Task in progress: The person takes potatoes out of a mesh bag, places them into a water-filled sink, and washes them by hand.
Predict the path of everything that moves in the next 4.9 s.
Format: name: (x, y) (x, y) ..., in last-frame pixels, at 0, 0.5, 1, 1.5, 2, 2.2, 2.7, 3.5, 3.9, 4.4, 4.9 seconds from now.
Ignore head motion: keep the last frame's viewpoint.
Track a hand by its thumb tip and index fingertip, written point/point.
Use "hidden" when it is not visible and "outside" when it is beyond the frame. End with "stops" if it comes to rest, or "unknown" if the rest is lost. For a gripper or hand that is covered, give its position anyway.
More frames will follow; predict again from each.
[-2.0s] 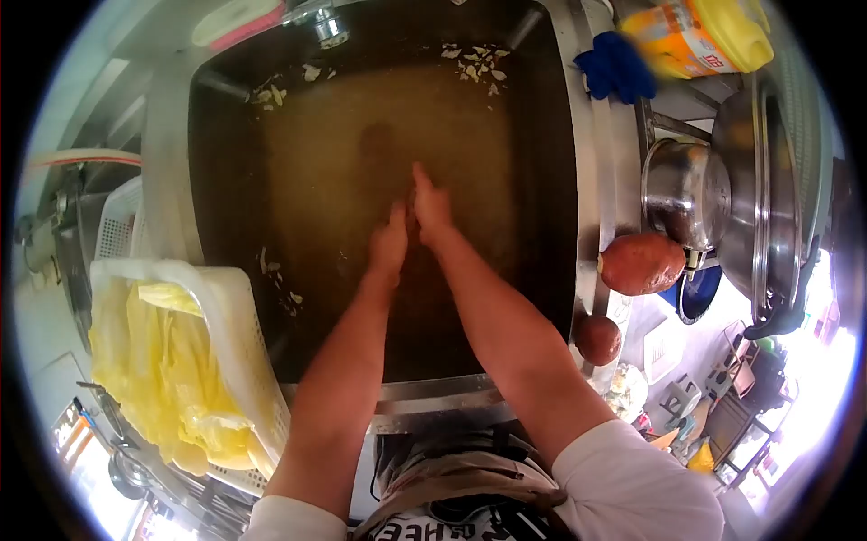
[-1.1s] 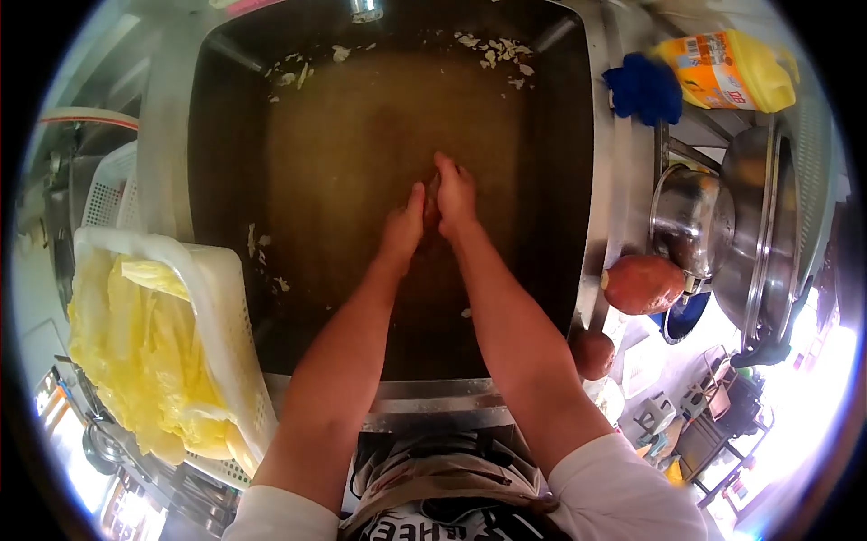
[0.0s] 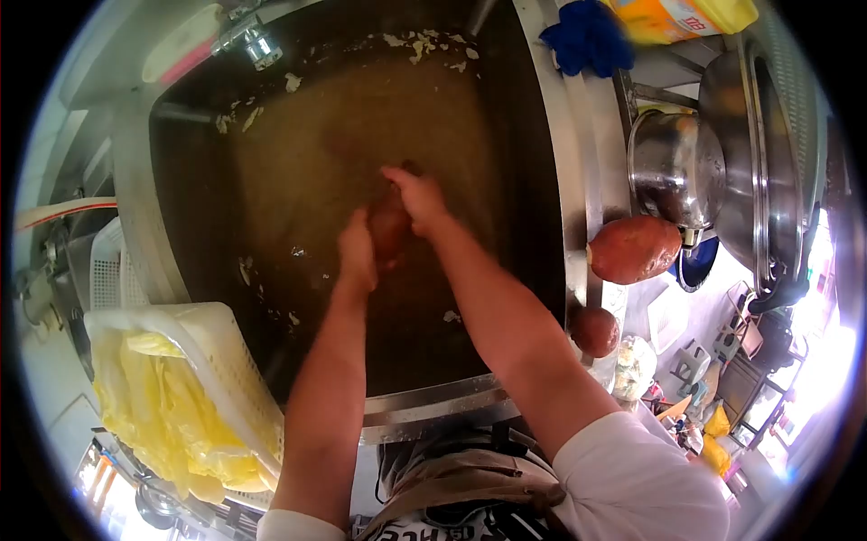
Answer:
long brownish sweet potato: (390, 220) (384, 203) (402, 199) (397, 204) (398, 226) (400, 223) (396, 227) (383, 249) (420, 262) (666, 356) (623, 352)
left hand: (371, 205)/(384, 207) (394, 200)/(372, 197) (382, 201)/(390, 192) (379, 200)/(385, 200) (417, 241)/(403, 217) (411, 260)/(402, 235) (395, 264)/(378, 225) (381, 292)/(362, 264) (462, 328)/(434, 290) (581, 380)/(595, 326) (589, 369)/(615, 319)
right hand: (389, 173)/(389, 184) (401, 180)/(391, 189) (423, 158)/(416, 170) (412, 171)/(420, 162) (389, 197)/(394, 202) (397, 182)/(392, 193) (422, 173)/(412, 188) (434, 253)/(413, 227) (457, 313)/(462, 254) (666, 392)/(677, 349) (621, 381)/(652, 348)

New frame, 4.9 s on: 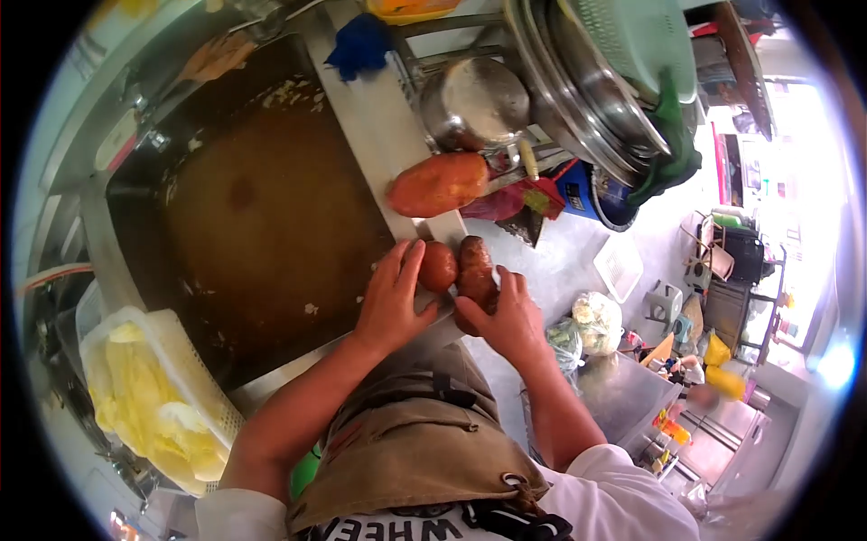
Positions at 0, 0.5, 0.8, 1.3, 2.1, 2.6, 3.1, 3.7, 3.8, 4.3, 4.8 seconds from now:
reddish sweet potato: hidden hidden hidden hidden hidden hidden hidden (256, 218) (254, 217) (257, 227) (275, 224)
left hand: (429, 299)/(420, 245) (379, 280)/(379, 270) (334, 270)/(336, 268) (285, 245)/(293, 243) (271, 232)/(284, 226) (274, 223)/(288, 219) (268, 219)/(273, 220) (244, 209)/(251, 207) (239, 209)/(247, 207) (244, 212)/(254, 216) (267, 223)/(267, 216)
right hand: (465, 303)/(504, 269) (377, 329)/(374, 304) (270, 278)/(276, 277) (290, 241)/(290, 242) (272, 228)/(271, 230) (281, 220)/(282, 224) (277, 218)/(273, 232) (251, 218)/(257, 217) (245, 221)/(254, 215) (255, 224)/(266, 228) (275, 204)/(278, 213)

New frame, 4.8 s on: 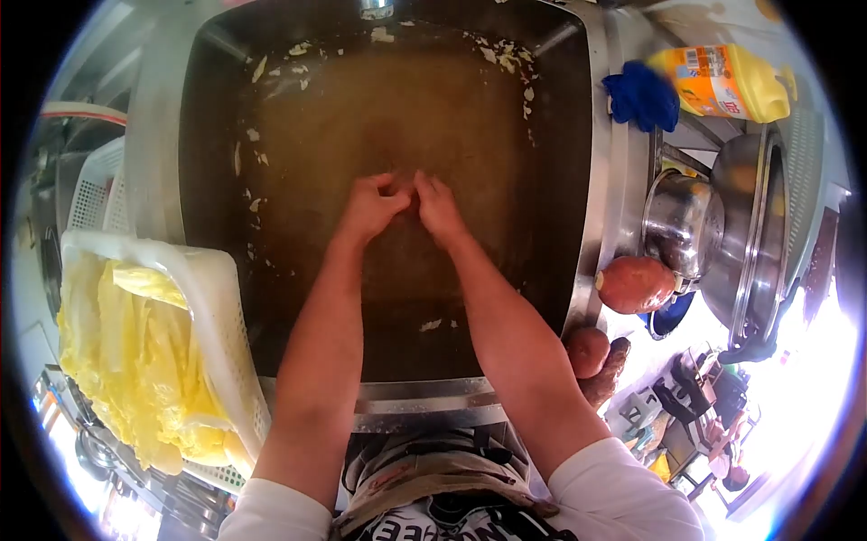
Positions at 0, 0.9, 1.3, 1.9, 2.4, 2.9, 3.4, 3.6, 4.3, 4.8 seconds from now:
reddish sweet potato: (406, 197) (382, 216) (372, 207) (395, 216) (412, 243) (403, 227) (392, 221) (371, 231) (366, 238) (361, 231)
left hand: (406, 194)/(403, 183) (388, 185)/(399, 196) (359, 181)/(371, 191) (368, 183)/(393, 189) (407, 197)/(397, 201) (394, 206)/(387, 204) (382, 192)/(374, 198) (372, 188)/(380, 198) (366, 175)/(374, 188) (362, 174)/(379, 181)
right hand: (419, 174)/(408, 182) (389, 189)/(391, 190) (362, 145)/(375, 141) (392, 151)/(382, 158) (414, 178)/(406, 182) (394, 182)/(386, 193) (396, 170)/(383, 188) (379, 180)/(382, 185) (358, 172)/(358, 179) (369, 178)/(371, 170)

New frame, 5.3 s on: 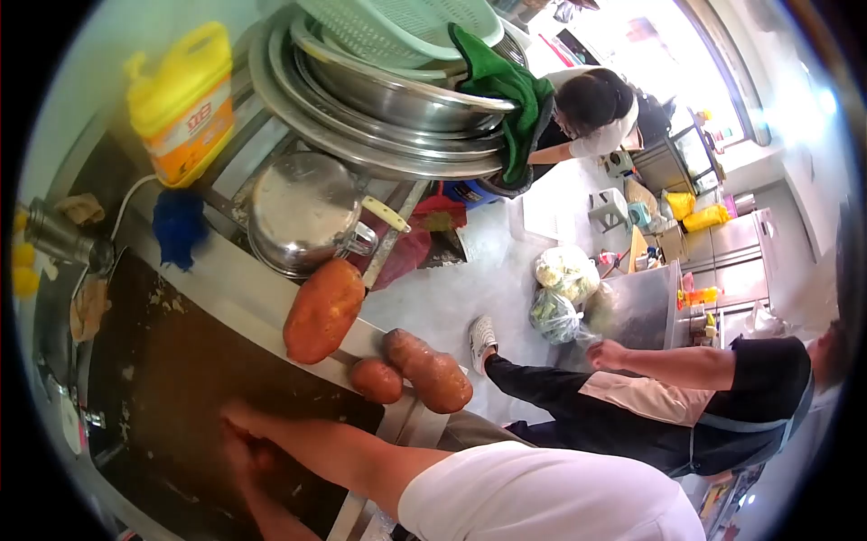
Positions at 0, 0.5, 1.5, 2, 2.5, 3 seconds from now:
reddish sweet potato: (257, 452) (262, 454) (237, 438) (241, 441) (247, 434) (263, 452)
left hand: (224, 425)/(236, 417) (230, 417)/(241, 408) (214, 433)/(210, 421) (222, 440)/(214, 421) (223, 436)/(226, 425) (233, 436)/(247, 430)
right hand: (218, 416)/(219, 416) (220, 410)/(220, 412) (211, 410)/(218, 422) (211, 409)/(216, 416) (218, 396)/(227, 401) (231, 435)/(241, 431)

